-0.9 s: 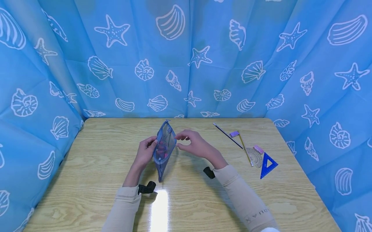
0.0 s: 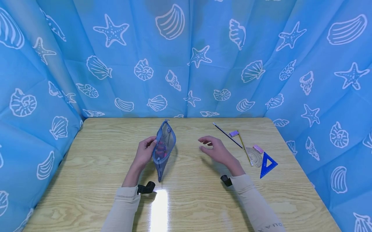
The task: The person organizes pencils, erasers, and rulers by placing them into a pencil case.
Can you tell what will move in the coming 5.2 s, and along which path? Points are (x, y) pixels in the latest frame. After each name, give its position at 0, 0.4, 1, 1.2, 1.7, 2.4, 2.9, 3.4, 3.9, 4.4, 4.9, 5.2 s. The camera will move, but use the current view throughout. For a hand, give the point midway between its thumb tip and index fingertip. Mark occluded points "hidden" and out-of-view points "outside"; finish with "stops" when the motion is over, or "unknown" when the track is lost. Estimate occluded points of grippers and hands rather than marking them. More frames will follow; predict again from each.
dark blue pencil: (228, 135) (228, 135) (228, 135) (228, 135) (225, 132) (223, 138) (223, 141) (222, 141) (220, 139) (218, 139) (216, 139) (213, 139)
right hand: (202, 143) (211, 140) (222, 134) (223, 132) (224, 131) (223, 133) (222, 136) (221, 136) (219, 131) (217, 130) (216, 131) (213, 130)

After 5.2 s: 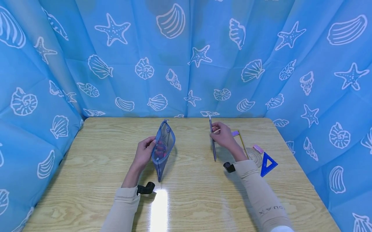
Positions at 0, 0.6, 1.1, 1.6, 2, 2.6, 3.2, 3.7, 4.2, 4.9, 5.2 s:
dark blue pencil: (213, 137) (205, 133) (196, 128) (191, 125) (186, 124) (180, 124) (177, 124) (173, 130) (169, 135) (169, 138) (167, 140)
right hand: (213, 130) (207, 124) (199, 119) (195, 117) (191, 115) (185, 116) (183, 115) (178, 120) (175, 125) (173, 130) (172, 130)

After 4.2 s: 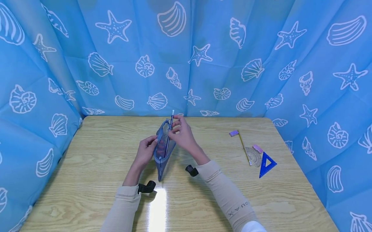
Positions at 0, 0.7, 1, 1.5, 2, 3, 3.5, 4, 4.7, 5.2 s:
right hand: (174, 124) (172, 129) (172, 129) (171, 128) (171, 128) (186, 127) (202, 134) (220, 139) (239, 142) (245, 145)

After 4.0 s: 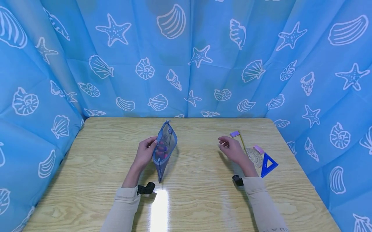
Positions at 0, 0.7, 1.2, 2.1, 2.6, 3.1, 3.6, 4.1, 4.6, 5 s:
yellow pencil: (245, 148) (245, 148) (245, 148) (242, 153) (241, 152) (240, 152) (239, 153) (239, 153) (237, 151) (237, 151)
right hand: (220, 141) (239, 143) (245, 146) (246, 146) (244, 144) (243, 145) (243, 142) (242, 142) stops

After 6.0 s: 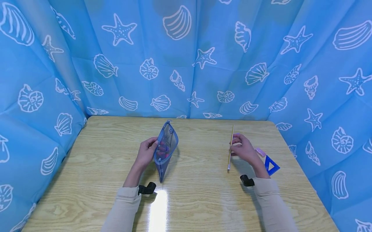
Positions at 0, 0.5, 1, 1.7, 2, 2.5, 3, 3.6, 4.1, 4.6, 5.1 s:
yellow pencil: (231, 148) (221, 142) (207, 137) (197, 132) (194, 130) (188, 128) (184, 124) (178, 124) (173, 128) (170, 130) (169, 131)
right hand: (232, 140) (224, 136) (210, 131) (201, 125) (198, 124) (192, 120) (187, 117) (182, 117) (178, 120) (175, 123) (174, 124)

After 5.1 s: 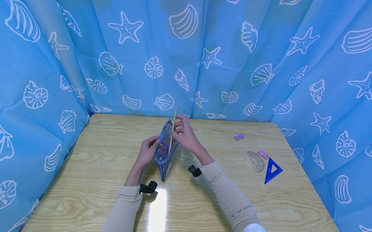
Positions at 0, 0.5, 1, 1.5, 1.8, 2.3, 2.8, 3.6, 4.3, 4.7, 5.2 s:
yellow pencil: (173, 131) (171, 132) (170, 135) (170, 136) (169, 138) stops
right hand: (177, 124) (175, 126) (174, 127) (174, 129) (173, 129) (173, 129) (174, 127) (178, 126) (200, 137) (213, 140) (227, 141)

